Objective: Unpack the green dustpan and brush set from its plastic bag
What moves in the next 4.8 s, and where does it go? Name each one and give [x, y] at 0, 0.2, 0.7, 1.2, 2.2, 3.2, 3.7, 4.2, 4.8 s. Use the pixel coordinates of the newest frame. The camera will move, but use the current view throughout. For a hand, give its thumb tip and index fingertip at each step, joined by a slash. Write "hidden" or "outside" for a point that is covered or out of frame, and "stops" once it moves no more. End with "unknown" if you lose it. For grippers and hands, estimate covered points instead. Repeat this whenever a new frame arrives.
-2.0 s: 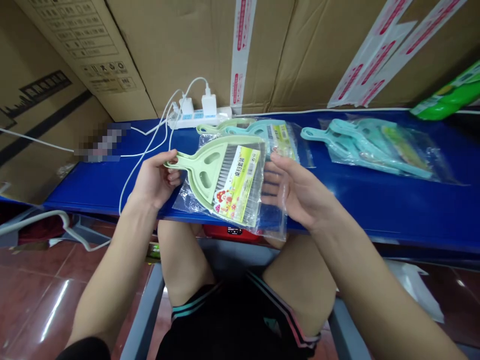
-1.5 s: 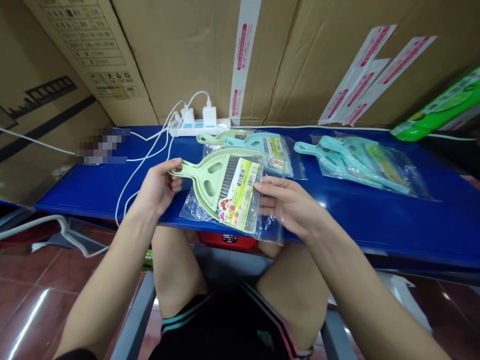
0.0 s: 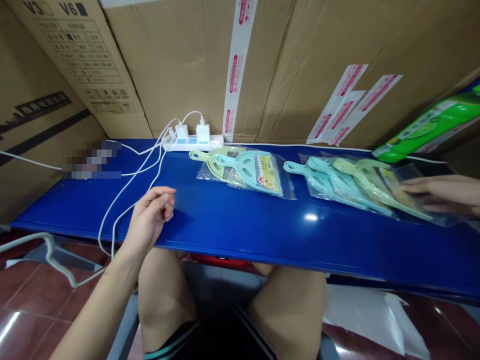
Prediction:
green hand brush with gray bristles: [218, 162] [218, 162] [218, 162] [218, 162] [185, 155] [214, 150] [218, 159] [216, 154] [215, 153]
green dustpan: [227, 153] [227, 153] [227, 153] [227, 153] [188, 153] [219, 147] [224, 155] [221, 151] [220, 149]
clear plastic bag: [211, 172] [211, 172] [211, 172] [211, 172] [189, 165] [227, 158] [228, 166] [222, 161] [219, 160]
yellow-green paper label: hidden hidden hidden hidden [205, 160] [240, 150] [244, 160] [241, 155] [239, 155]
left hand: [175, 198]/[173, 193] [176, 198]/[172, 194] [176, 198]/[174, 194] [199, 146]/[205, 144] [162, 148]/[169, 137] [185, 155]/[192, 144] [190, 156]/[200, 149] [191, 153]/[195, 147] [186, 154]/[192, 146]

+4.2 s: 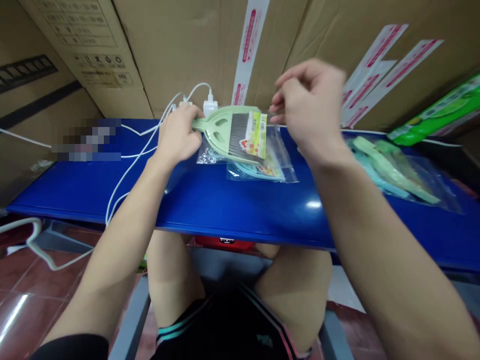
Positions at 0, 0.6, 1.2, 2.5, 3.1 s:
green hand brush with gray bristles: [229, 132] [227, 131] [228, 129] [239, 124] [234, 122]
green dustpan: [233, 129] [231, 128] [233, 127] [244, 121] [241, 118]
clear plastic bag: [234, 141] [231, 140] [231, 139] [240, 132] [228, 133]
left hand: [200, 131]/[204, 125] [194, 132]/[200, 123] [201, 131]/[203, 122] [202, 104]/[187, 83] [210, 119]/[194, 90]
right hand: [273, 95]/[269, 97] [261, 133]/[261, 133] unknown

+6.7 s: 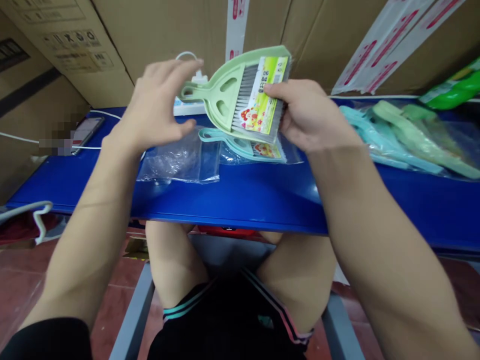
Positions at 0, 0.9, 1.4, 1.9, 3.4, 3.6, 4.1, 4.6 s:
green hand brush with gray bristles: [237, 98] [205, 93] [193, 84] [195, 86] [224, 89] [224, 77] [202, 82] [197, 87]
green dustpan: [245, 90] [211, 86] [202, 78] [203, 80] [232, 75] [234, 60] [218, 66] [220, 68]
yellow-green paper label: [263, 96] [279, 85] [271, 109] [261, 139] [283, 181] stops
left hand: [198, 127]/[201, 67] [185, 116]/[189, 91] [176, 112]/[179, 86] [174, 116]/[180, 89] [188, 106]/[181, 71] [182, 100]/[175, 91] [175, 98]/[159, 102] [168, 106]/[169, 103]
right hand: [257, 92]/[257, 87] [269, 93]/[267, 90] unknown

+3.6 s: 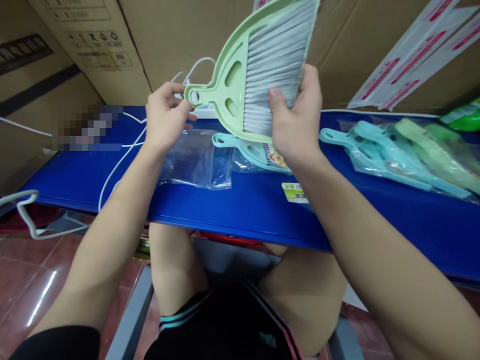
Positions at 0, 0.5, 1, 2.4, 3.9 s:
green hand brush with gray bristles: [245, 82] [223, 85] [216, 90] [188, 36] [171, 55]
green dustpan: [257, 66] [241, 70] [241, 73] [291, 68] [206, 184]
left hand: [198, 102]/[192, 93] [192, 99]/[175, 103] [182, 107]/[185, 104] [166, 57]/[158, 89] [148, 64]/[147, 84]
right hand: [268, 93]/[276, 76] [247, 104]/[252, 82] [244, 109]/[245, 79] [305, 81]/[305, 34] [221, 182]/[222, 142]

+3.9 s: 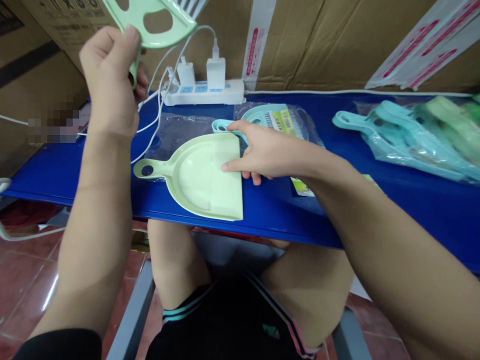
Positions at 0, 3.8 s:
green hand brush with gray bristles: [159, 17] [196, 48]
green dustpan: [205, 177] [192, 167]
left hand: [132, 32]/[131, 56] [168, 71]/[156, 82]

